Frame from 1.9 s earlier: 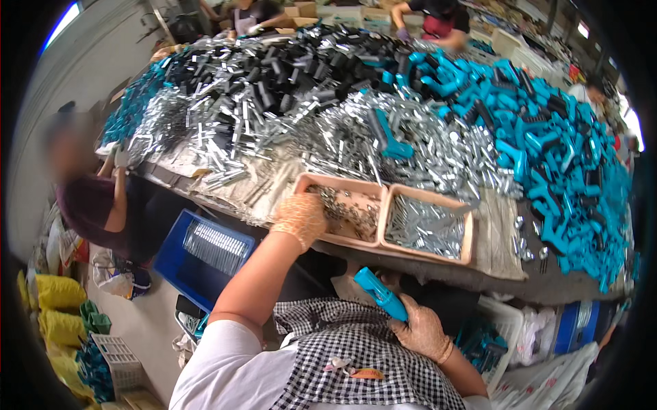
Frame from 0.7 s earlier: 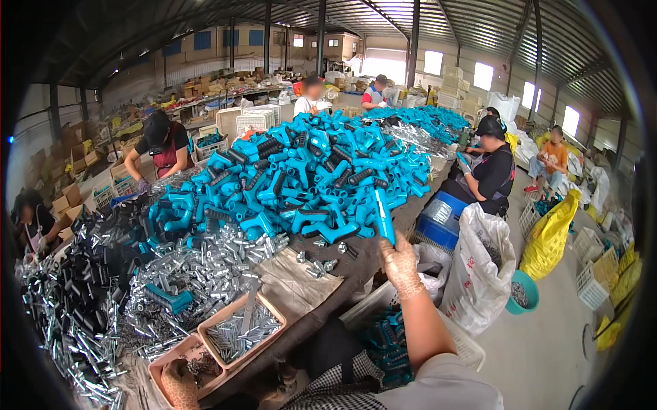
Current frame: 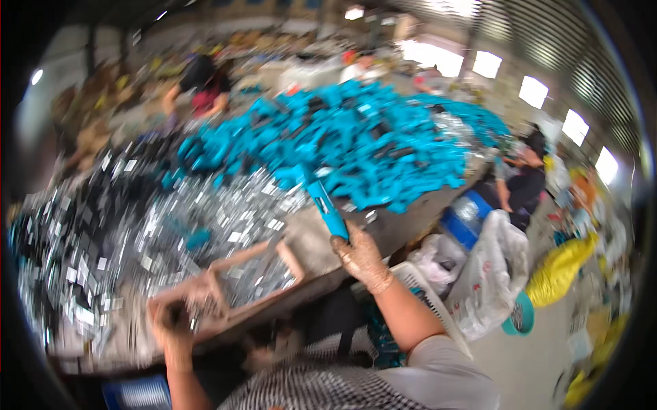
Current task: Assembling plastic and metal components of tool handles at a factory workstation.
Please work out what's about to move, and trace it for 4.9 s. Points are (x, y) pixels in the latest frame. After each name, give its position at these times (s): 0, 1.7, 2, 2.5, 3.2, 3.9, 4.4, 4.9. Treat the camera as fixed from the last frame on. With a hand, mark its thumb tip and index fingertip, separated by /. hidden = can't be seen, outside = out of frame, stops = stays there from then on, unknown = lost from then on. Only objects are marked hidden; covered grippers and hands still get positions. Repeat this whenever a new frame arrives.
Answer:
teal tool barrel with metal shaft: (331, 213) (274, 350) (262, 336) (258, 323) (249, 335) (247, 333) (248, 337) (251, 336)
left hand: (182, 309)/(181, 303) (251, 360)/(250, 343) (224, 345)/(215, 324) (193, 311)/(192, 303) (189, 307)/(182, 302) (172, 300)/(172, 300) (170, 299)/(170, 297) (167, 288)/(167, 293)
right hand: (333, 238)/(335, 228) (290, 361)/(261, 341) (283, 358)/(255, 322) (276, 337)/(263, 319) (262, 344)/(247, 331) (260, 341)/(245, 330) (262, 342)/(248, 336) (263, 340)/(251, 336)

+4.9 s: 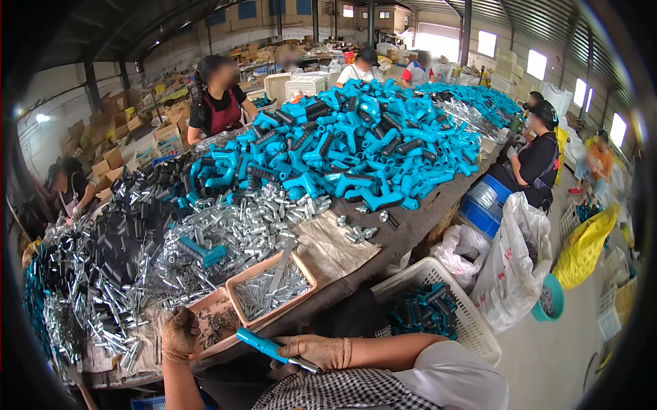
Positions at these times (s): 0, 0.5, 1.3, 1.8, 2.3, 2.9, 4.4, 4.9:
teal tool barrel with metal shaft: (266, 346) (265, 347) (291, 355) (270, 369) (273, 365) (296, 358) (251, 339) (267, 344)
black plastic sleeve: hidden hidden hidden hidden hidden hidden (132, 304) (222, 323)
left hand: (184, 309)/(184, 313) (189, 320)/(188, 308) (272, 357)/(271, 346) (265, 381)/(252, 364) (269, 377)/(257, 359) (286, 375)/(279, 360) (124, 308)/(119, 292) (219, 331)/(215, 308)
right hand: (277, 349)/(266, 347) (279, 350)/(268, 349) (291, 345)/(279, 356) (272, 372)/(267, 366) (275, 371)/(271, 365) (306, 370)/(284, 352) (266, 338)/(252, 344) (285, 339)/(266, 348)

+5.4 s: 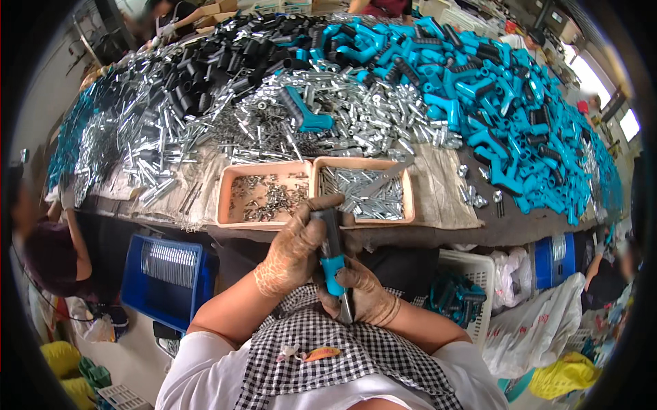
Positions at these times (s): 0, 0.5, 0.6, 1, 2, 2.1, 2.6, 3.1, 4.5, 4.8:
teal tool barrel with metal shaft: (333, 269) (302, 276) (307, 276) (286, 262) (287, 233) (290, 230) (288, 238) (307, 262) (290, 230) (290, 248)
black plastic sleeve: (328, 232) (305, 245) (314, 243) (288, 226) (291, 227) (294, 225) (296, 232) (326, 262) (312, 231) (301, 246)
teal and black pistol grip: (305, 115) (305, 115) (305, 115) (305, 115) (305, 115) (304, 117) (383, 139) (396, 257) (381, 250) (364, 232)
left hand: (314, 224)/(337, 197) (306, 244)/(331, 239) (311, 256)/(337, 253) (295, 241)/(314, 242) (304, 246)/(291, 217) (303, 246)/(290, 218) (300, 247)/(289, 229) (307, 272)/(310, 244) (290, 234)/(293, 213) (306, 257)/(306, 231)
right hand: (344, 272)/(318, 262) (336, 209)/(335, 195) (329, 152)/(336, 138) (330, 143)/(334, 136) (322, 126)/(297, 107) (312, 113)/(295, 107) (382, 157)/(373, 131) (393, 268)/(384, 238) (380, 275)/(393, 220) (412, 248)/(398, 214)

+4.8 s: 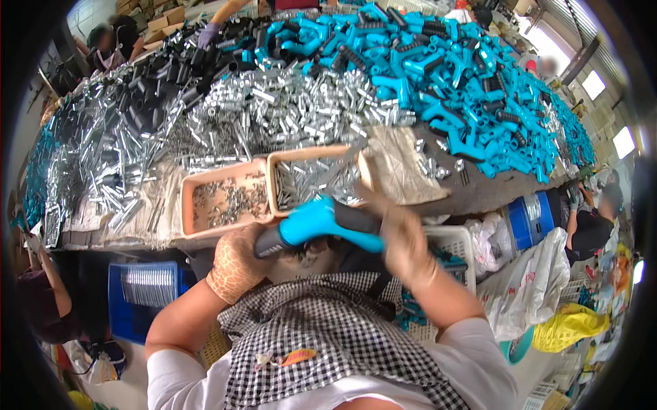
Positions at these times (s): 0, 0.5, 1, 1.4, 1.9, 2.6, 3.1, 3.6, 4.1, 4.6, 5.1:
teal tool barrel with metal shaft: (259, 247) (270, 269) (299, 285) (297, 274) (223, 223) (262, 273) (266, 275) (285, 293) stops
black plastic sleeve: (269, 243) (286, 265) (312, 280) (309, 269) (241, 230) hidden hidden hidden hidden hidden hidden
teal and black pistol grip: (328, 218) (344, 244) (359, 255) (339, 247) (296, 260) (235, 301) hidden hidden hidden hidden hidden
silver metal chuck: hidden hidden hidden hidden hidden (392, 118) (349, 151) (299, 278) (298, 280) (295, 278) (299, 281)
left hand: (276, 253)/(272, 227) (285, 277)/(281, 251) (294, 296)/(294, 274) (295, 294)/(296, 278) (223, 213)/(220, 194) (270, 278)/(281, 275) (283, 266)/(298, 263) (307, 287)/(311, 277) (303, 301)/(308, 275) (306, 297)/(301, 281) (304, 295)/(307, 286)
right hand: (377, 225)/(358, 194) (369, 183)/(349, 171) (366, 184)/(340, 178) (330, 261)/(316, 233) (282, 286)/(272, 271) (386, 115)/(400, 115) (343, 163)/(336, 148) (298, 300)/(304, 273) (301, 295)/(313, 269) (304, 294)/(312, 266) (316, 289)/(316, 269)

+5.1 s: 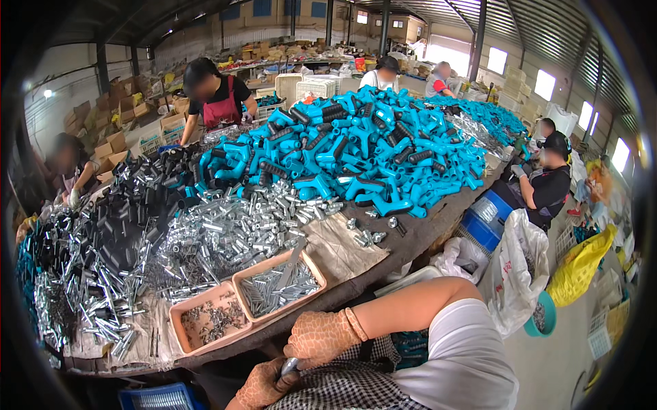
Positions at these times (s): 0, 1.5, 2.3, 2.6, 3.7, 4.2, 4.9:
teal tool barrel with metal shaft: (284, 381) (281, 366) hidden hidden hidden hidden hidden
teal and black pistol grip: hidden hidden outside (271, 404) hidden hidden hidden
silver metal chuck: (291, 365) (295, 356) (310, 361) (319, 365) (322, 399) (298, 361) hidden
left hand: (298, 373)/(299, 368) (294, 375)/(282, 368) outside/(320, 400) (314, 379)/(317, 355) unknown
right hand: (306, 367)/(300, 352) (302, 366)/(293, 351) outside/(266, 394) outside/(295, 405) (297, 402)/(287, 408) (292, 365)/(287, 377) outside

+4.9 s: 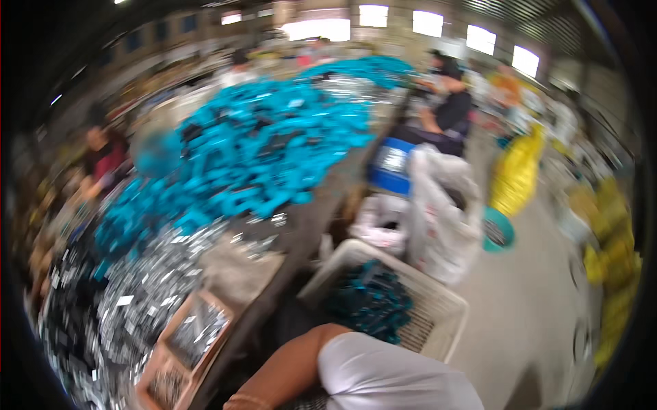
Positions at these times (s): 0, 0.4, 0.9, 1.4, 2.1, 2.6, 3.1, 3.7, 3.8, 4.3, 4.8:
teal tool barrel with metal shaft: hidden hidden hidden hidden hidden hidden hidden hidden hidden outside (278, 365)
black plastic sleeve: hidden hidden hidden hidden hidden hidden hidden hidden hidden (188, 409) (283, 362)
teal and black pistol grip: hidden hidden hidden hidden hidden hidden hidden outside outside (215, 394) (305, 361)
silver metal chuck: hidden hidden hidden hidden hidden hidden hidden (216, 372) (213, 373) outside hidden
left hand: (311, 308)/(300, 303) (347, 309)/(335, 303) (306, 316)/(293, 309) (249, 320)/(237, 315) (196, 356)/(185, 354) (202, 390)/(197, 382) (225, 368)/(214, 362) (233, 381)/(224, 380) (236, 382)/(232, 380) outside (282, 361)/(289, 353)
right hand: outside (181, 399)/(183, 400) (165, 375)/(171, 374) outside outside outside (180, 354)/(172, 353) (179, 335)/(182, 347) (174, 337)/(178, 349) (247, 396)/(219, 368) (278, 363)/(283, 366)

